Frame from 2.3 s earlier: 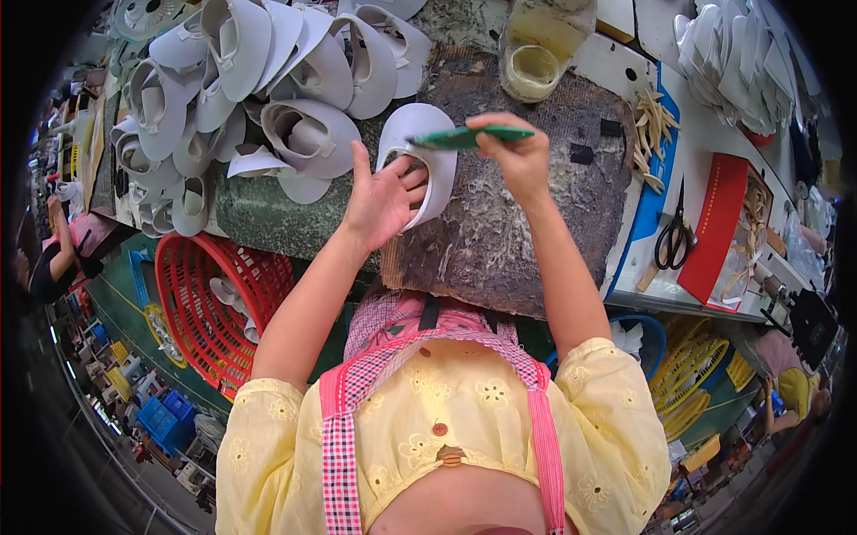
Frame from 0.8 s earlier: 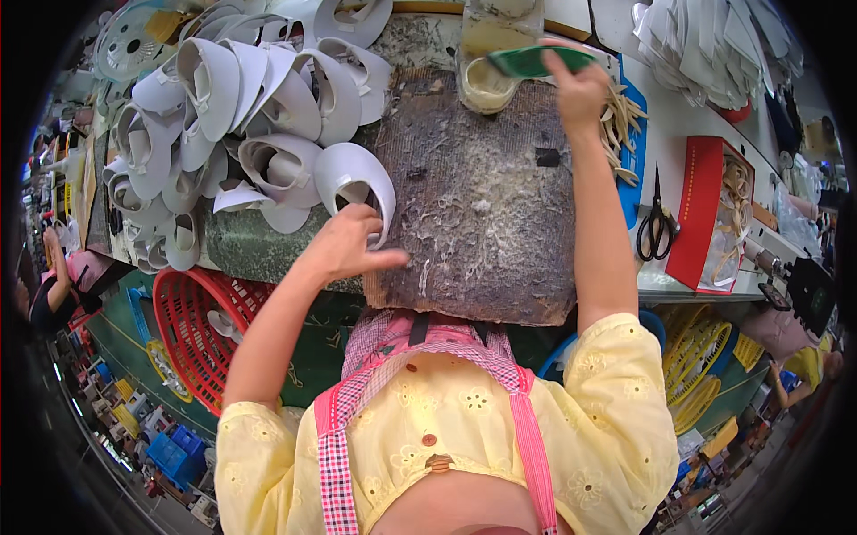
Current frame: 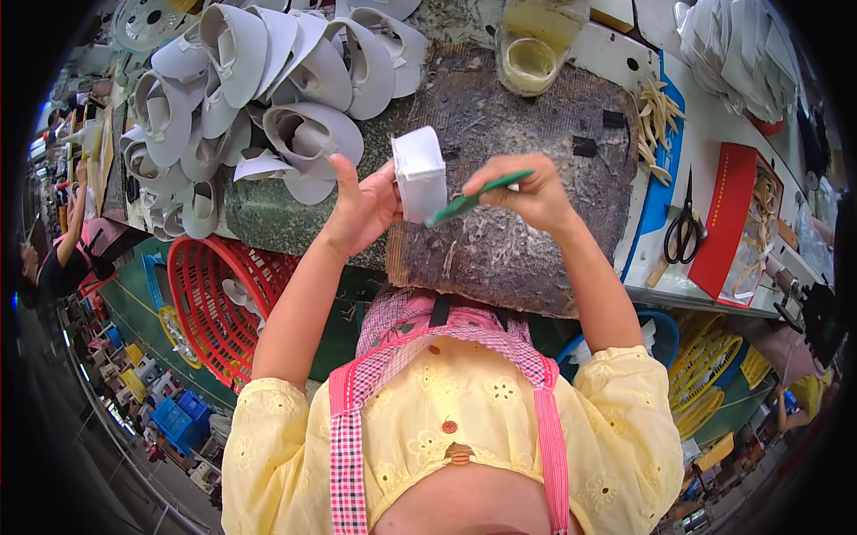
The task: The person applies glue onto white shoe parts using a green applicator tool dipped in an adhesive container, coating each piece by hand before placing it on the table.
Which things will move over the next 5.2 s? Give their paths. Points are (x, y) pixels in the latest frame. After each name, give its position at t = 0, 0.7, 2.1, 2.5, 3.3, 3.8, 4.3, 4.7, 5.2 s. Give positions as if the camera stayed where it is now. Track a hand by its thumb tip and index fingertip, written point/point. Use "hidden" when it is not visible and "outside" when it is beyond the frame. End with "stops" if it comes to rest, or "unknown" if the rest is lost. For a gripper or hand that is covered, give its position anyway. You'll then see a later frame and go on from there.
green glue brush: (477, 195) (465, 169) (484, 147) (541, 67) (573, 133) (492, 177) (404, 212) (408, 212) (414, 180)
white shoe upper: (419, 174) (401, 189) (408, 182) (381, 172) (369, 179) (376, 185) (362, 181) (364, 172) (378, 173)
left hand: (324, 150)/(424, 150) (286, 153)/(391, 141) (355, 135)/(415, 138) (430, 157)/(402, 162) (341, 165)/(339, 151) (360, 161)/(360, 136) (352, 196)/(338, 181) (349, 192)/(337, 180) (351, 180)/(365, 154)
right hand: (479, 192)/(471, 189) (468, 195)/(460, 184) (475, 188)/(468, 178) (550, 66)/(550, 53) (584, 130)/(581, 117) (502, 172)/(495, 159) (409, 186)/(396, 189) (416, 182)/(403, 187) (418, 177)/(405, 174)

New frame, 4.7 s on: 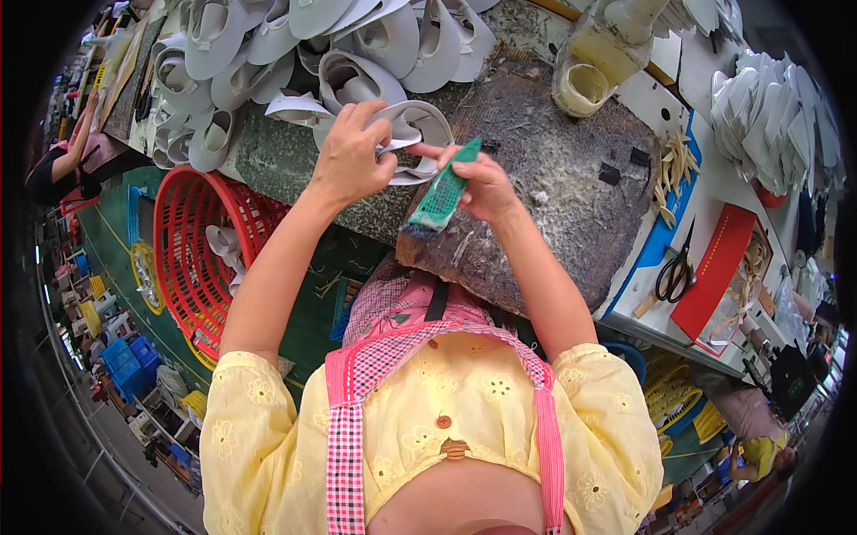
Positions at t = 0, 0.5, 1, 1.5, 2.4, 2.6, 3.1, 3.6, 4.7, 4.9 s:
green glue brush: (445, 189) (457, 160) (442, 178) (417, 213) (412, 226) (431, 195) (479, 146) (454, 162) (420, 166) (432, 175)
white shoe upper: (412, 139) (429, 142) (431, 153) (391, 187) (385, 195) (394, 150) (414, 95) (422, 140) stops
left hand: (390, 155)/(383, 139) (398, 142)/(424, 119) (397, 173)/(417, 149) (368, 222)/(355, 202) (407, 162)/(409, 143) (402, 131)/(398, 128) (391, 98)/(383, 101) (388, 155)/(380, 151) (381, 149)/(372, 149) (377, 157)/(368, 158)
right hand: (461, 162)/(446, 163) (460, 159)/(451, 152) (451, 186)/(438, 179) (424, 222)/(411, 212) (429, 232)/(410, 230) (443, 205)/(425, 199) (465, 141)/(460, 130) (460, 163)/(450, 151) (438, 171)/(416, 165) (435, 180)/(430, 168)

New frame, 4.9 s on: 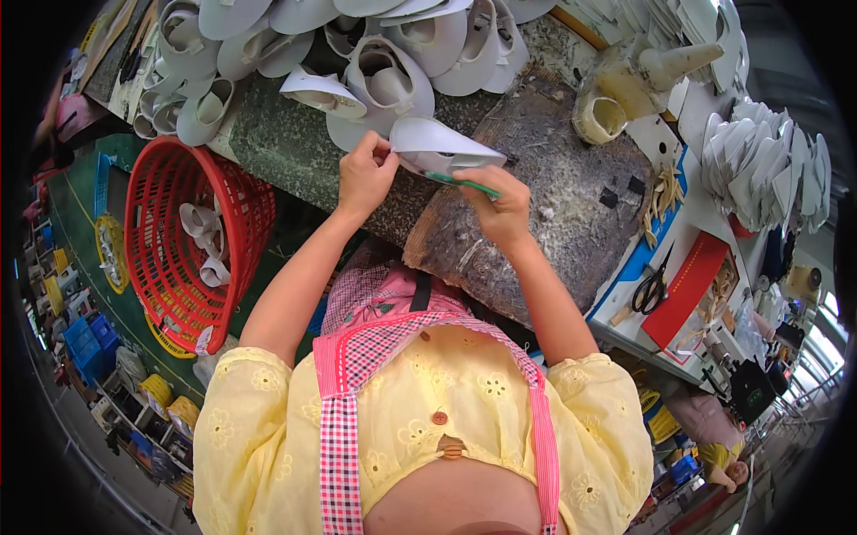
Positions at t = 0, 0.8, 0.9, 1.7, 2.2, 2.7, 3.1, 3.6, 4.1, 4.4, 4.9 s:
green glue brush: (459, 183) (423, 201) (425, 200) (422, 204) (428, 231) (455, 194) (463, 186) (469, 203) (499, 111) (540, 126) (549, 148)
white shoe upper: (439, 147) (407, 145) (407, 145) (404, 161) (424, 163) (467, 160) (464, 150) (468, 152) (445, 193) (159, 177) (210, 217)
white shoe upper: (388, 80) (388, 80) (388, 80) (388, 80) (416, 77) (433, 91) (414, 87) (415, 84) (431, 96) (476, 100) (470, 142)
left hand: (394, 153)/(385, 153) (407, 148)/(423, 105) (400, 152)/(425, 109) (405, 131)/(432, 111) (416, 122)/(427, 115) (453, 129)/(464, 120) (434, 134)/(436, 123) (438, 136)/(436, 123) (434, 172)/(439, 159) (160, 215)/(145, 205) (205, 222)/(186, 212)
right hand: (461, 188)/(459, 176) (421, 208)/(419, 193) (424, 208)/(421, 193) (427, 214)/(419, 200) (429, 236)/(425, 225) (458, 208)/(447, 196) (468, 191)/(458, 179) (480, 204)/(475, 194) (478, 116)/(488, 113) (519, 110)/(521, 111) (518, 146)/(512, 137)

